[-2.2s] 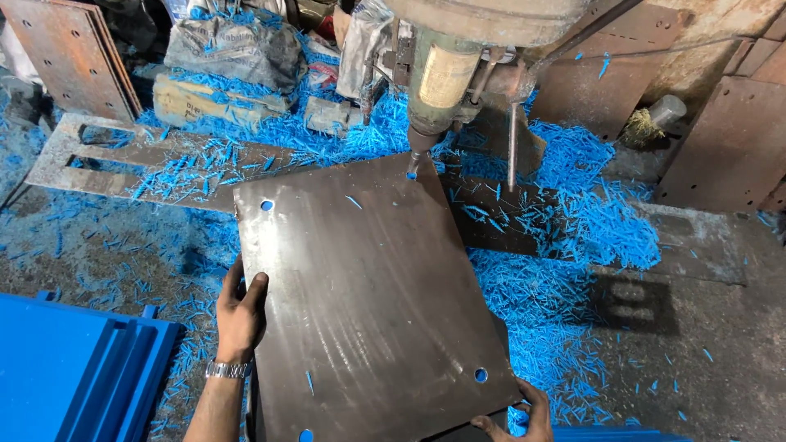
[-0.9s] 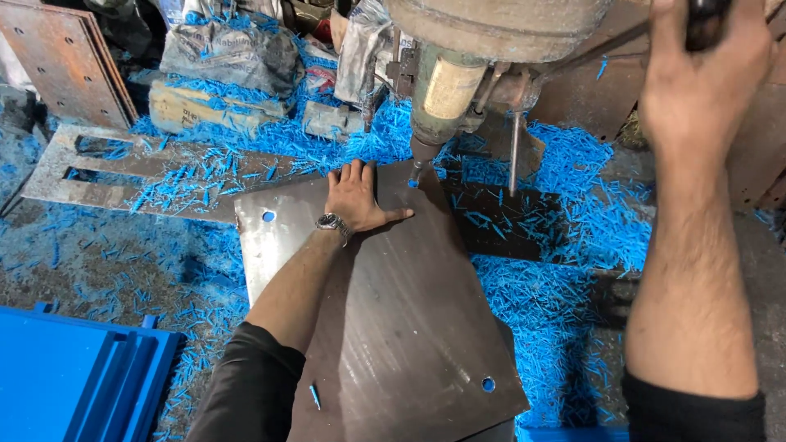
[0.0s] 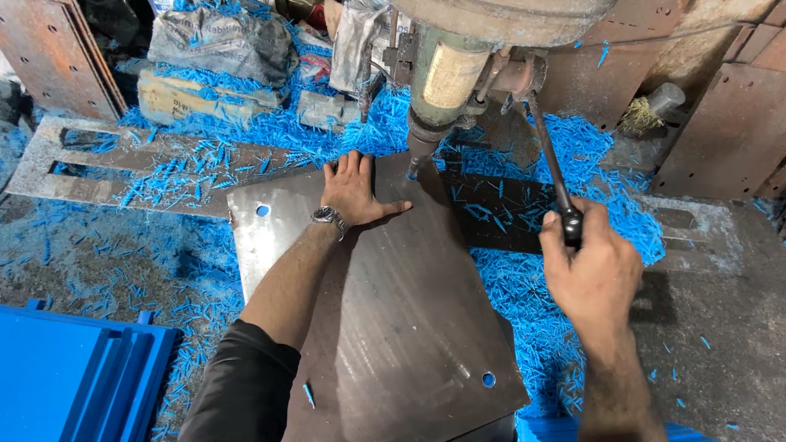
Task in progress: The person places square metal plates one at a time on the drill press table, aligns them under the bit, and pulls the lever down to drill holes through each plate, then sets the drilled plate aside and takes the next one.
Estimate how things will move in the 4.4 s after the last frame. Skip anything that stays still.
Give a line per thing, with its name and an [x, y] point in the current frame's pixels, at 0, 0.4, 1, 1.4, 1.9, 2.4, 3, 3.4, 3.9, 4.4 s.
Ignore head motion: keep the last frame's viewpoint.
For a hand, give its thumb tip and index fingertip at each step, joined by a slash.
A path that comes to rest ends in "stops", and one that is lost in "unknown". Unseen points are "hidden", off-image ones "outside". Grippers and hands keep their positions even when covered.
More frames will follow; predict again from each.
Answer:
drill press feed lever with black knob: [550, 160] [543, 161] [542, 161] [536, 165] [535, 157] [536, 162] [532, 162] [529, 161] [520, 162] [515, 157]
right hand: [555, 218]/[575, 205] [539, 222]/[560, 213] [533, 222]/[553, 214] [530, 219]/[548, 214] [534, 200]/[545, 229] [529, 210]/[537, 225] [524, 205]/[529, 226] [519, 203]/[522, 223] [509, 196]/[511, 216] [505, 191]/[505, 213]

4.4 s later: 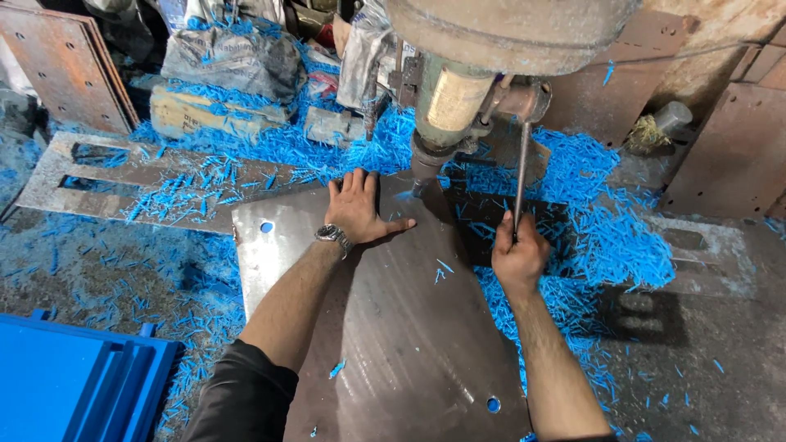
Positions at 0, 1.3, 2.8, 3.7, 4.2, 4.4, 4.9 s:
drill press feed lever with black knob: [521, 179] [520, 175] [513, 162] [510, 148] [505, 144] stops
right hand: [509, 215]/[509, 236] [487, 211]/[483, 209] [489, 181]/[484, 193] [490, 164]/[484, 180] [492, 152]/[486, 166] [493, 151]/[488, 155] [495, 150]/[490, 148]

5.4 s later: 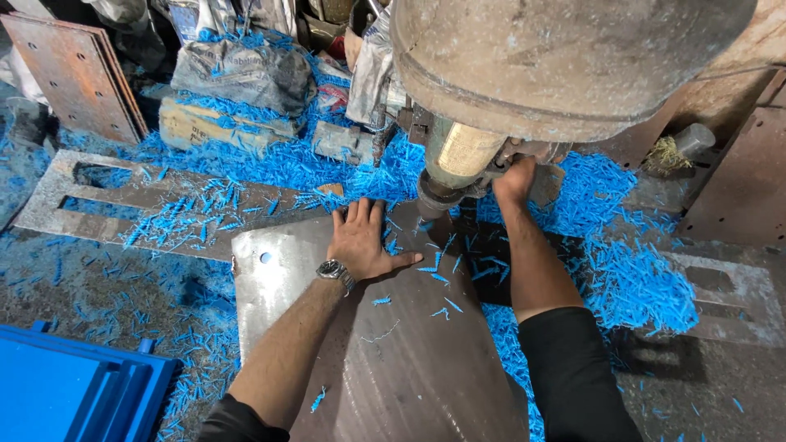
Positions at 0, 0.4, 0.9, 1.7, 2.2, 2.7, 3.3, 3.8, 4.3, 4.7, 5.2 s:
square brown metal plate with corner holes: [375, 349] [374, 351] [378, 355] [368, 351] [375, 366] [362, 391] [368, 394] outside [378, 424] [335, 391] [317, 423]
drill press feed lever with black knob: [518, 156] [519, 154] [519, 155] [515, 189] [672, 113] stops
left hand: [417, 259]/[380, 202] [417, 261]/[381, 205] [421, 265]/[381, 208] [419, 269]/[379, 210] [418, 273]/[375, 211] [410, 272]/[367, 224] outside outside outside outside outside
right hand: [501, 150]/[495, 152] [513, 140]/[510, 145] [507, 146]/[527, 148] [506, 203]/[502, 226] [746, 140]/[653, 112] [588, 345]/[553, 344] outside [487, 364]/[494, 339] [456, 240]/[459, 226] [478, 266]/[493, 255] [507, 420]/[532, 403]

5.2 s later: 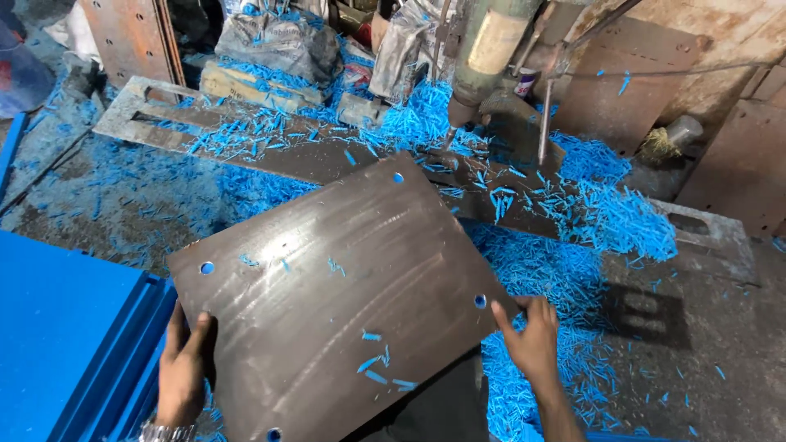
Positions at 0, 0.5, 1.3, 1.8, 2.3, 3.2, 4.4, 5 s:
square brown metal plate with corner holes: [340, 295] [358, 288] [365, 256] [393, 254] [398, 250] [373, 248] stops
left hand: [204, 319]/[185, 303] [234, 283]/[213, 263] [246, 255]/[226, 236] [267, 257]/[248, 249] [281, 259]/[262, 260] [263, 255]/[254, 254] [430, 183]/[396, 140] [438, 180]/[392, 141]
right hand: [494, 311]/[515, 303] [504, 357]/[525, 325] [503, 323]/[527, 297] [533, 339]/[556, 310] [536, 337]/[560, 307] [514, 322]/[538, 295] [511, 319]/[531, 291] [509, 318]/[531, 292]

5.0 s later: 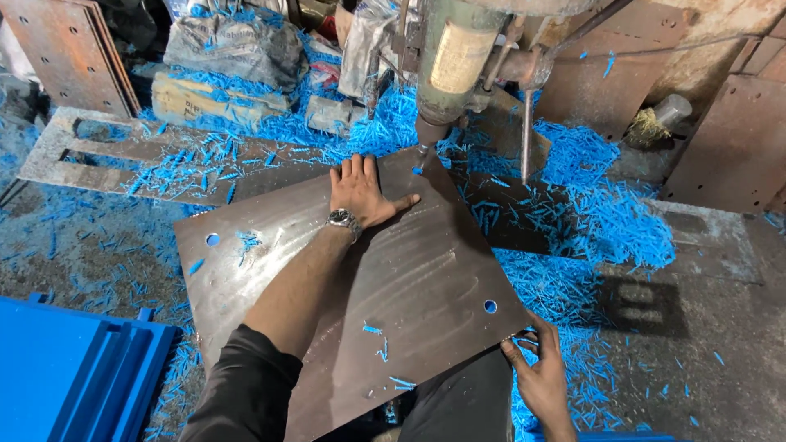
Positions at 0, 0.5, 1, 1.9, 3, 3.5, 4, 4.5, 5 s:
drill press feed lever with black knob: [592, 23] [592, 23] [623, 48] [558, 153] [549, 158] [545, 160] [543, 156] [544, 156] [538, 161]
right hand: [503, 347]/[524, 315] [580, 258]/[612, 228] [715, 21]/[683, 63] [565, 212]/[577, 191] [548, 217]/[561, 200] [543, 222]/[557, 203] [536, 205]/[545, 229] [541, 203]/[543, 221] [532, 204]/[534, 222]

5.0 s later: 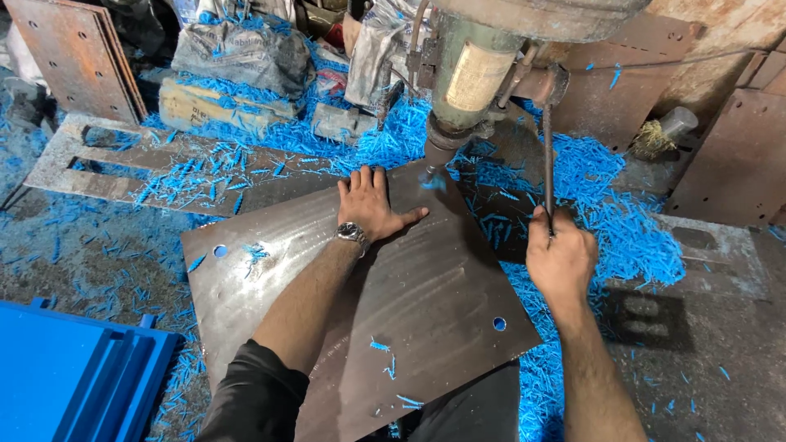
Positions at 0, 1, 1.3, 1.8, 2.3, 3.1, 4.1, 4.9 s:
drill press feed lever with black knob: [548, 167] [538, 165] [535, 164] [534, 160] [530, 155] [528, 150] [523, 136] [519, 131]
right hand: [541, 211]/[543, 229] [525, 208]/[527, 226] [520, 202]/[519, 220] [515, 198]/[514, 211] [510, 190]/[509, 202] [506, 180]/[512, 186] [497, 163]/[509, 164] [495, 149]/[506, 149]

